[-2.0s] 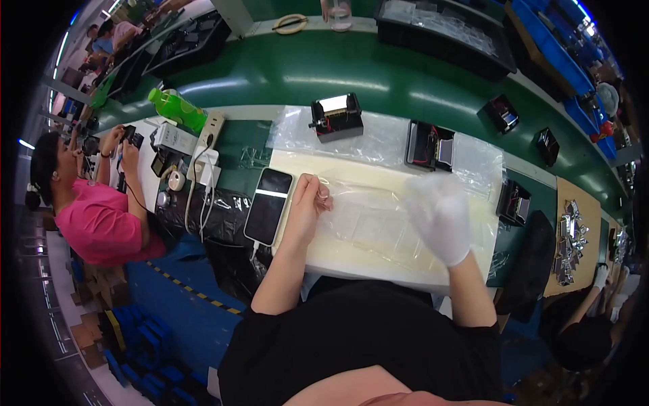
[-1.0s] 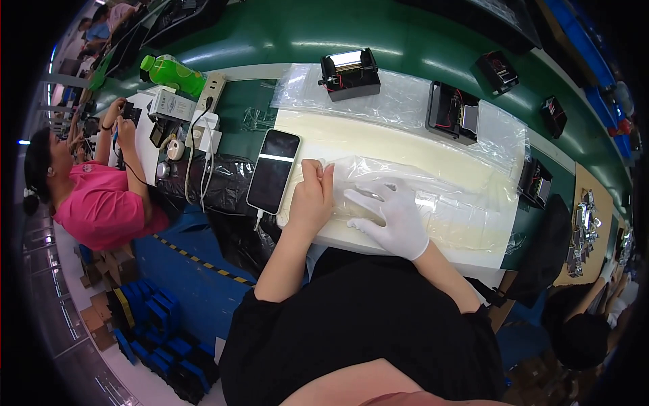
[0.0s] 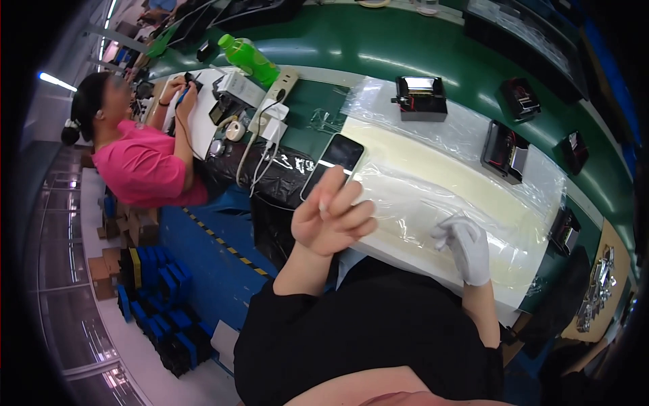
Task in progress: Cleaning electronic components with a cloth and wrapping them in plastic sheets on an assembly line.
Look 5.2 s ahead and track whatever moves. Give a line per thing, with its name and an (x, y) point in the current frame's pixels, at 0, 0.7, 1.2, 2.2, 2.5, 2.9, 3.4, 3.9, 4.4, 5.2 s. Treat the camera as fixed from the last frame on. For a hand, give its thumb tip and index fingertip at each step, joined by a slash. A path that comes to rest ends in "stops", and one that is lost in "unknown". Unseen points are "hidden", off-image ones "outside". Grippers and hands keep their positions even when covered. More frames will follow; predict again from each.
black housing with reflector and wires: (421, 98) (442, 106) (448, 173) (388, 28) stops
black housing with reflector and wires: (520, 98) (520, 98) (520, 98) (520, 98) (520, 98) (520, 98) (520, 98) (397, 40) (445, 176) (454, 176)
clear plastic sleeve: (436, 215) (436, 215) (436, 215) (436, 215) (447, 232) stops
small clear rectangular pane: (438, 231) (484, 192) (479, 184) hidden hidden hidden hidden hidden hidden hidden
small clear rectangular pane: hidden hidden hidden hidden (414, 228) (422, 226) (452, 216) (440, 227) (470, 189) (463, 191)
left hand: (309, 182)/(311, 193) (425, 112)/(427, 97) (423, 128)/(455, 151) (419, 154)/(415, 136) (391, 224)/(390, 213) (395, 219)/(394, 208) (390, 147)/(401, 135) (370, 47)/(380, 34) (441, 86)/(462, 114) (467, 103)/(485, 114)
right hand: (457, 223)/(441, 222) (499, 191)/(491, 185) (495, 179)/(492, 179) (428, 234)/(433, 214) (411, 240)/(424, 208) (428, 231)/(433, 209) (466, 220)/(457, 209) (456, 228)/(451, 219) (479, 186)/(477, 186) (484, 196)/(479, 201)

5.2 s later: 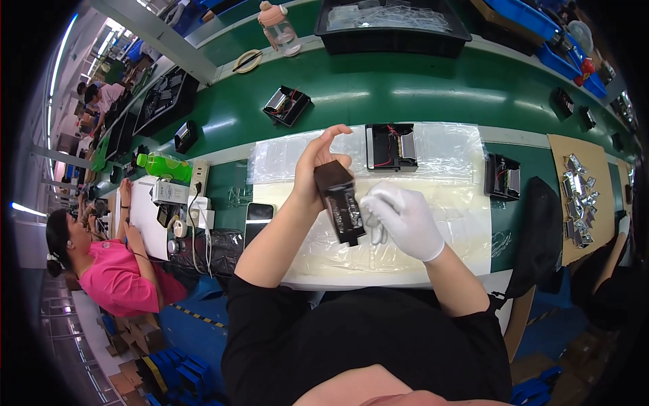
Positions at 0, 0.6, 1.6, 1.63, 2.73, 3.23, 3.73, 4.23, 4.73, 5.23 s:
black housing with reflector and wires: (340, 201) (178, 141) stops
black housing with reflector and wires: (286, 106) (286, 106) (286, 106) (286, 106) (321, 225) (335, 219) (346, 199) (190, 149) stops
clear plastic sleeve: (365, 249) (365, 249) (365, 249) (365, 249) (365, 249) (365, 249) (365, 249) (365, 249) (379, 243) (380, 237)
small clear rectangular pane: hidden hidden (394, 235) (394, 235) (359, 224) (369, 218) (368, 208) hidden hidden hidden
left hand: (326, 131)/(350, 129) (338, 130)/(328, 115) (320, 242)/(326, 235) (310, 217)/(315, 207) (316, 157)/(337, 184) (330, 155)/(349, 178) (327, 133)/(346, 156) (360, 244)/(348, 214) (361, 254)/(357, 240) (349, 249)/(350, 233)
right hand: (375, 204)/(372, 211) (372, 242)/(365, 227) (414, 226)/(400, 224) (413, 226)/(399, 223) (367, 221)/(364, 223) (379, 212)/(376, 218) (378, 215)/(377, 212) (389, 255)/(387, 240) (378, 265)/(381, 237) (383, 259)/(385, 237)

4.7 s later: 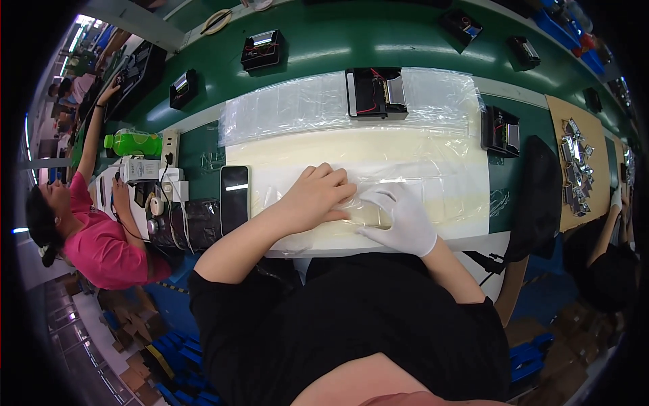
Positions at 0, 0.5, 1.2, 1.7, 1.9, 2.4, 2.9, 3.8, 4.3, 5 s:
black housing with reflector and wires: (376, 93) (376, 93) (376, 93) (376, 93) (376, 93) (376, 93) (354, 164) (341, 197) (353, 175) (239, 31)
clear plastic sleeve: (365, 201) (366, 194) (357, 195) (354, 196) (355, 195) (346, 209) stops
small clear rectangular pane: hidden hidden hidden (348, 193) (357, 191) (423, 159) (421, 172) (358, 199) (376, 171) hidden
left hand: (346, 214)/(341, 199) (333, 209)/(333, 191) (349, 172)/(338, 163) (333, 200)/(328, 179) (331, 207)/(328, 180) (372, 137)/(371, 112) (334, 100)/(349, 123) (334, 126)/(351, 157) (340, 112)/(352, 139) (363, 180)/(355, 160)
right hand: (366, 225)/(368, 194) (371, 218)/(372, 194) (353, 215)/(360, 177) (356, 205)/(363, 170) (368, 196)/(365, 170) (448, 149)/(437, 140) (436, 160)/(432, 152) (359, 181)/(367, 193) (371, 177)/(379, 163) (387, 214)/(384, 180)

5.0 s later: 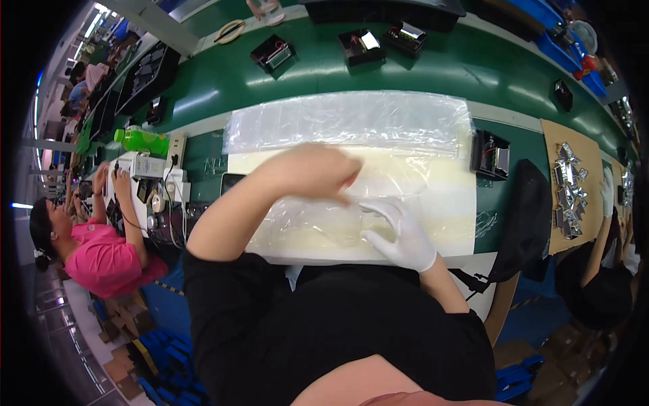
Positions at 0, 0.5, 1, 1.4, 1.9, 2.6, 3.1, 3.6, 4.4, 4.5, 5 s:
black housing with reflector and wires: (273, 54) (273, 54) (273, 54) (273, 54) (206, 87) (342, 202) (371, 197) (356, 74) (209, 87) stops
clear plastic sleeve: (340, 221) (336, 217) (321, 220) (322, 215) (322, 215) (322, 215) (322, 215) (322, 215) (340, 215) (339, 210) (314, 217)
small clear rectangular pane: hidden (353, 224) (390, 211) (393, 212) (386, 205) (360, 197) (361, 204) hidden hidden hidden hidden
small clear rectangular pane: hidden hidden hidden hidden hidden hidden hidden hidden (372, 223) (372, 220) (410, 210)
left hand: (350, 198)/(344, 179) (329, 233)/(325, 228) (319, 231)/(317, 225) (227, 88)/(228, 74) (227, 81)/(227, 79) (354, 137)/(349, 159) (374, 143)/(367, 164) (357, 72)/(346, 73) (341, 234)/(339, 231) (342, 233)/(339, 231) (285, 160)/(288, 156)
right hand: (371, 231)/(369, 199) (353, 239)/(351, 202) (413, 196)/(401, 191) (413, 201)/(401, 200) (402, 197)/(396, 191) (377, 189)/(377, 192) (397, 196)/(399, 201) (393, 186)/(393, 173) (373, 231)/(371, 205) (380, 228)/(376, 208) (425, 202)/(419, 203)

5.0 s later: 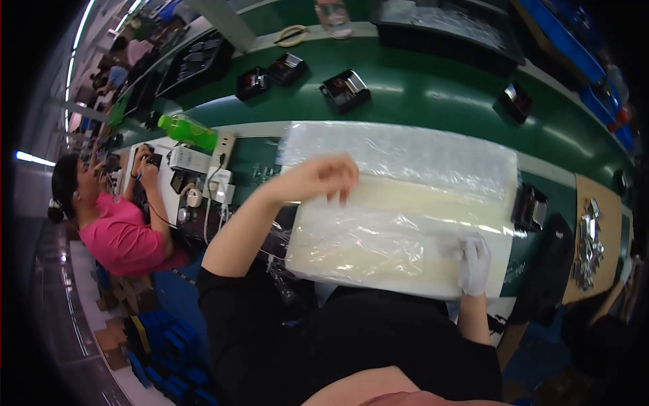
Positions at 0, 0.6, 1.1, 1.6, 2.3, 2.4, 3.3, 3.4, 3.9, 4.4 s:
black housing with reflector and wires: (253, 83) (241, 89) (370, 220) (410, 254) (431, 156) (414, 124) (275, 124) stops
clear plastic sleeve: (365, 244) (365, 244) (365, 244) (365, 244) (365, 244) (365, 244) (404, 232) (403, 231) (396, 225) (399, 243)
small clear rectangular pane: (451, 249) (444, 259) (420, 233) (432, 243) hidden hidden hidden hidden hidden hidden
small clear rectangular pane: hidden hidden hidden hidden hidden hidden (435, 254) (434, 254) (436, 247) (467, 243)
left hand: (348, 184)/(351, 179) (244, 93)/(240, 88) (382, 159)/(368, 179) (421, 194)/(407, 213) (415, 124)/(408, 128) (407, 110)/(401, 98) (409, 261)/(410, 256) (408, 259)/(410, 254) (401, 252)/(402, 247) (392, 219)/(389, 217)
right hand: (466, 243)/(461, 243) (457, 261)/(450, 260) (431, 239)/(424, 240) (438, 248)/(439, 252) (454, 233)/(448, 223) (457, 241)/(451, 228) (428, 271)/(437, 234) (428, 271)/(438, 233) (443, 249)/(442, 237) (484, 237)/(481, 231)

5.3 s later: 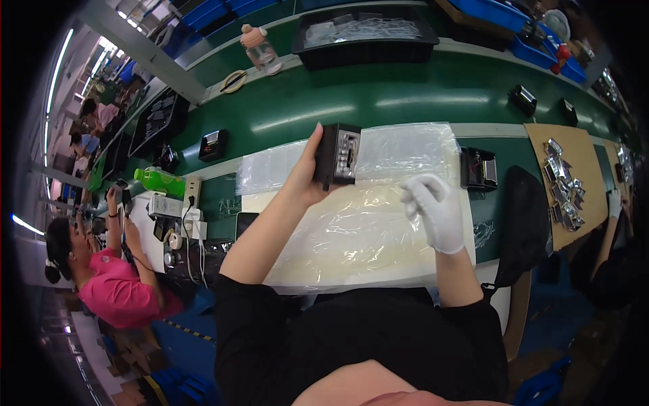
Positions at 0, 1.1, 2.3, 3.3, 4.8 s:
black housing with reflector and wires: (338, 155) (333, 115) stops
black housing with reflector and wires: (523, 99) (523, 99) (523, 99) (523, 99) (409, 152)
clear plastic sleeve: (350, 233) (350, 233) (370, 227) (380, 233) (380, 233)
small clear rectangular pane: hidden hidden (405, 233) (515, 180) (416, 167)
left hand: (322, 124)/(346, 139) (403, 194)/(381, 184) (389, 248)/(377, 238) (407, 250)/(391, 250) (386, 101)/(395, 118)
right hand: (414, 184)/(407, 184) (411, 233)/(404, 226) (420, 237)/(414, 223) (516, 191)/(514, 183) (433, 199)/(435, 179)

